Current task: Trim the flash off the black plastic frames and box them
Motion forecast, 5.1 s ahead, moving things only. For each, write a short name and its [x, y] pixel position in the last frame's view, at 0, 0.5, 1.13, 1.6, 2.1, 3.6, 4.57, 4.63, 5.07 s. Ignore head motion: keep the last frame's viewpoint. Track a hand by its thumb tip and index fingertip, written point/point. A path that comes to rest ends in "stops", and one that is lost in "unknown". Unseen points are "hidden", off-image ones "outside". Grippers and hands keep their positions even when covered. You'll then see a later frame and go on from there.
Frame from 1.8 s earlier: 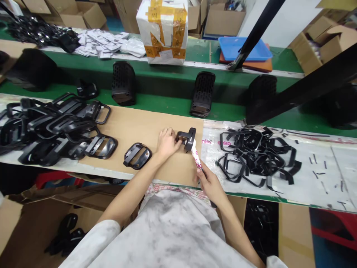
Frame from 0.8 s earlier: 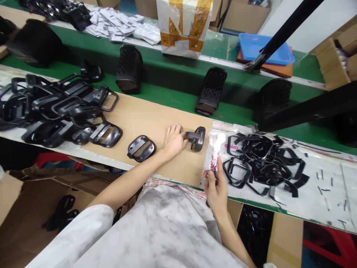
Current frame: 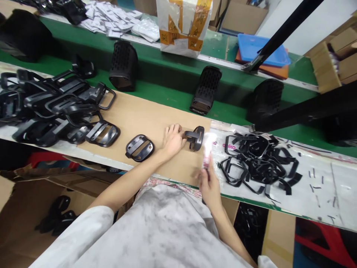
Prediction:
black plastic frame with handle: [195, 138] [194, 138] [183, 136] [188, 161] [199, 176] [180, 152] [189, 137] stops
hammer wrapped in white and pink tape: [206, 162] [205, 164] [213, 159] [208, 155] [208, 155] [208, 155] [213, 167] [209, 167] [202, 166]
left hand: [184, 137]/[183, 135] [183, 137]/[182, 135] [186, 129]/[186, 130] [195, 142]/[188, 149] [198, 158]/[196, 152] [172, 150]/[169, 156] [181, 137]/[179, 138] stops
right hand: [204, 169]/[210, 154] [201, 169]/[204, 156] [210, 166]/[212, 153] [209, 164]/[205, 154] [203, 162]/[197, 154] [200, 163]/[197, 159] [206, 172]/[208, 160] [203, 173]/[204, 161] [199, 169]/[200, 156]

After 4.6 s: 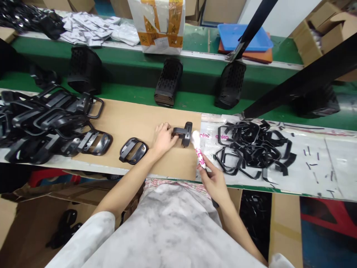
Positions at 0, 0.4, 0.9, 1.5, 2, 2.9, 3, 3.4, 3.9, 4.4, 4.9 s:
black plastic frame with handle: [185, 134] [185, 135] [185, 134] [186, 134] [185, 135] [185, 133] [185, 134] [184, 136] [181, 167] [187, 169] [204, 146]
hammer wrapped in white and pink tape: [201, 160] [195, 160] [202, 154] [187, 158] [184, 156] [187, 156] [196, 155] [194, 155] [198, 145] stops
left hand: [175, 134]/[173, 135] [176, 134]/[174, 134] [175, 134]/[175, 134] [174, 134]/[175, 134] [174, 134]/[175, 134] [174, 133]/[174, 133] [174, 134]/[174, 133] [175, 132]/[174, 135] [184, 147]/[175, 146] [185, 151]/[181, 149] [191, 158]/[190, 146]
right hand: [199, 167]/[200, 154] [194, 164]/[195, 151] [202, 164]/[211, 148] [192, 160]/[189, 167] [195, 160]/[191, 167] [195, 160]/[191, 161] [203, 159]/[197, 153] [198, 158]/[196, 152] [201, 156]/[199, 145] [194, 157]/[188, 148] [199, 153]/[199, 148]

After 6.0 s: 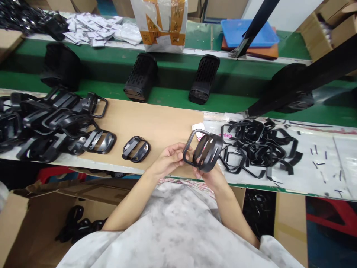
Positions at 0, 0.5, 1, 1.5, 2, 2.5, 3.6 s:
black plastic frame with handle: [204, 150] [197, 147] [187, 160] [177, 169] [186, 170] [191, 173] [198, 163]
left hand: [185, 155]/[189, 150] [179, 147]/[185, 153] [174, 144]/[172, 157] [178, 147]/[175, 160] [180, 153]/[181, 163] [184, 154]/[184, 165] [177, 162]/[182, 162]
right hand: [197, 158]/[196, 158] [192, 158]/[193, 158] [197, 165]/[195, 144] [185, 160]/[181, 155] [185, 156]/[181, 154] [190, 155]/[185, 158] unknown

